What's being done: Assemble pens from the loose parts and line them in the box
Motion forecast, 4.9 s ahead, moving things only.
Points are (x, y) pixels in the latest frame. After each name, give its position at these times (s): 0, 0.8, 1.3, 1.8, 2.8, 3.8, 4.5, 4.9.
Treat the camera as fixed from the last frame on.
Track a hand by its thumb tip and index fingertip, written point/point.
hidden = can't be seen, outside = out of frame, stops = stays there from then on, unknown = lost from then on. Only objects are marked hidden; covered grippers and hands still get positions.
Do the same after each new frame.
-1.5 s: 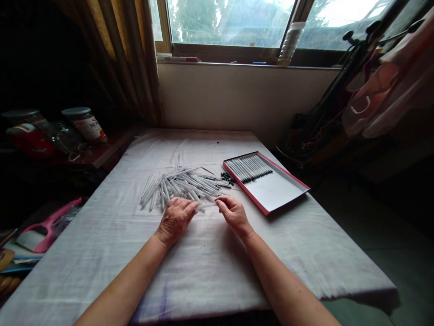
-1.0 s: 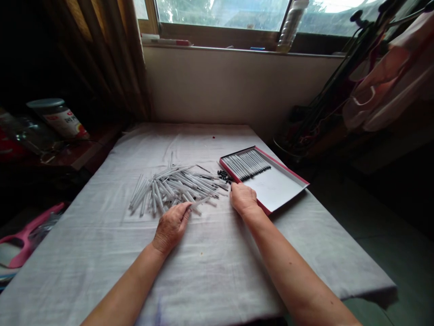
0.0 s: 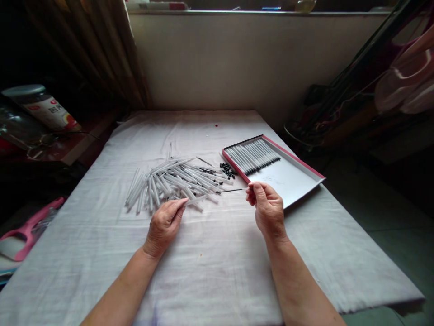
translucent pen barrel: (198, 198) (196, 202) (195, 205) (195, 203) (192, 203) (202, 206) (204, 210) (204, 209)
thin black ink refill: (231, 190) (224, 195) (217, 198) (223, 196) (191, 203) hidden hidden hidden
small black end plug: hidden hidden hidden hidden (222, 177) (216, 206) (218, 210) (219, 210)
left hand: (183, 208)/(189, 200) (184, 211)/(190, 203) (186, 212)/(192, 205) (184, 212)/(189, 204) (185, 210)/(188, 204) (190, 215)/(194, 209) stops
right hand: (254, 184)/(247, 187) (250, 184)/(244, 188) (240, 187)/(235, 191) (250, 184)/(244, 188) (220, 183)/(221, 183) (217, 204)/(216, 203) (219, 205)/(218, 214) (217, 207)/(217, 210)

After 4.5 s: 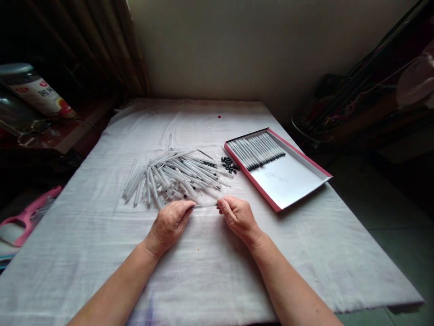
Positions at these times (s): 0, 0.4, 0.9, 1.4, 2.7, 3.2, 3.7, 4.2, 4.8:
translucent pen barrel: (203, 205) (204, 204) (203, 200) (203, 202) (204, 202) (208, 202) (215, 193) (204, 209) (203, 211)
small black end plug: (218, 206) (219, 205) (223, 198) hidden hidden hidden hidden hidden hidden
clear pen cap: hidden hidden hidden hidden hidden (183, 195) (177, 194) (178, 197) (188, 207)
left hand: (190, 211)/(196, 206) (190, 211)/(195, 205) (186, 207)/(188, 203) (187, 208)/(188, 205) (187, 208)/(188, 206) (183, 202)/(186, 194) (178, 197)/(179, 192) (179, 197)/(177, 193) (192, 206)/(187, 205)
right hand: (219, 201)/(218, 210) (217, 202)/(216, 206) (224, 197)/(223, 200) (224, 196)/(223, 201) (224, 195)/(225, 205) (215, 207)/(211, 204) (222, 201)/(215, 195) (211, 214)/(203, 212) (208, 216)/(201, 216)

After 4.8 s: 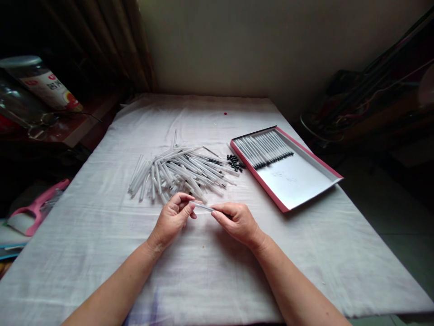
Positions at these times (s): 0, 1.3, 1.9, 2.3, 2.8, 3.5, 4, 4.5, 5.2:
translucent pen barrel: (209, 208) (263, 146) hidden hidden hidden hidden hidden hidden hidden
translucent pen barrel: hidden hidden hidden (217, 185) (207, 203) (201, 195) stops
thin black ink refill: hidden hidden hidden hidden hidden (224, 181) (232, 188) (242, 193) (241, 184)
left hand: (198, 203)/(193, 202) (195, 198)/(195, 196) (194, 198)/(195, 196) (195, 199)/(197, 198) (197, 209)/(202, 200) (192, 204)/(194, 198) stops
right hand: (213, 213)/(207, 213) (263, 146)/(261, 147) (227, 166)/(223, 166) (223, 180)/(222, 178) (219, 202)/(215, 197) (230, 187)/(227, 187) (239, 194)/(238, 192) (242, 197)/(238, 191) (266, 177)/(258, 177)

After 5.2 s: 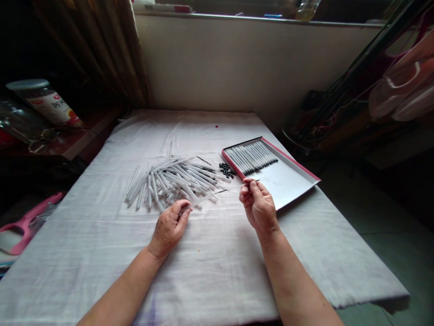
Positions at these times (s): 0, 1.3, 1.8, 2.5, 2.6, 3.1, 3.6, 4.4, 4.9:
translucent pen barrel: (199, 201) (194, 199) (198, 201) (205, 203) (205, 203) (205, 205) stops
thin black ink refill: (231, 188) (194, 198) hidden hidden hidden hidden hidden hidden hidden
small black end plug: hidden (232, 176) (228, 183) (220, 200) (219, 201) (218, 200) (220, 202) (222, 206) (221, 202)
left hand: (188, 211)/(190, 205) (186, 207)/(186, 204) (189, 210)/(190, 205) (191, 213)/(194, 207) (192, 213)/(195, 207) (192, 214)/(195, 209) stops
right hand: (251, 180)/(245, 181) (236, 180)/(231, 180) (228, 183)/(226, 182) (222, 199)/(219, 197) (221, 199)/(218, 198) (220, 200)/(217, 202) (221, 199)/(222, 212) (221, 201)/(221, 208) (222, 203)/(220, 203)

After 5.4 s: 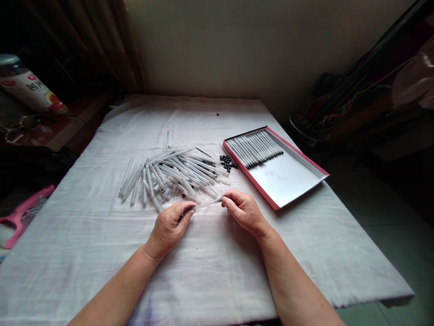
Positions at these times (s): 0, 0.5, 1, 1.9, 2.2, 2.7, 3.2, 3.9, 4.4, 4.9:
translucent pen barrel: (207, 204) (204, 203) (204, 202) (206, 209) (220, 189) (223, 185) (207, 204) (208, 211) (207, 212) (261, 140)
clear pen cap: hidden hidden hidden hidden hidden (186, 193) (185, 201) (196, 211) (198, 212) (254, 133)
left hand: (192, 212)/(195, 207) (192, 212)/(194, 205) (190, 209)/(190, 206) (194, 212)/(196, 207) (184, 199)/(186, 193) (186, 196)/(185, 193) (184, 204)/(186, 198) (194, 213)/(199, 209) (195, 214)/(202, 210) (187, 202)/(190, 188)
right hand: (222, 200)/(222, 205) (225, 197)/(221, 197) (222, 198)/(222, 203) (213, 212)/(209, 211) (228, 196)/(224, 197) (231, 192)/(224, 187) (216, 208)/(210, 208) (215, 214)/(210, 216) (214, 214)/(211, 222) (263, 146)/(261, 145)

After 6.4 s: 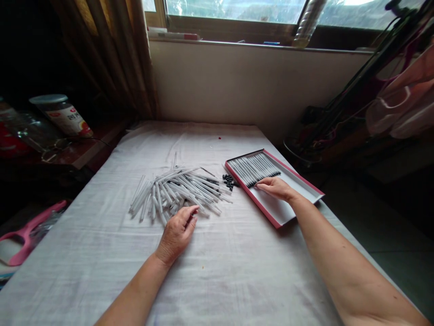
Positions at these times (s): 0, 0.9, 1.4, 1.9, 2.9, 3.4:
translucent pen barrel: hidden (213, 195) (226, 196) (195, 213) stops
thin black ink refill: hidden hidden hidden (214, 201) (227, 201) (207, 209)
left hand: (195, 218)/(199, 208) (194, 221)/(196, 223) (197, 223)/(199, 210) (189, 219)/(191, 214) stops
right hand: (258, 186)/(255, 189) (215, 202)/(214, 200) (236, 199)/(234, 200) (217, 204)/(215, 204) (249, 190)/(249, 191) (217, 208)/(212, 202)

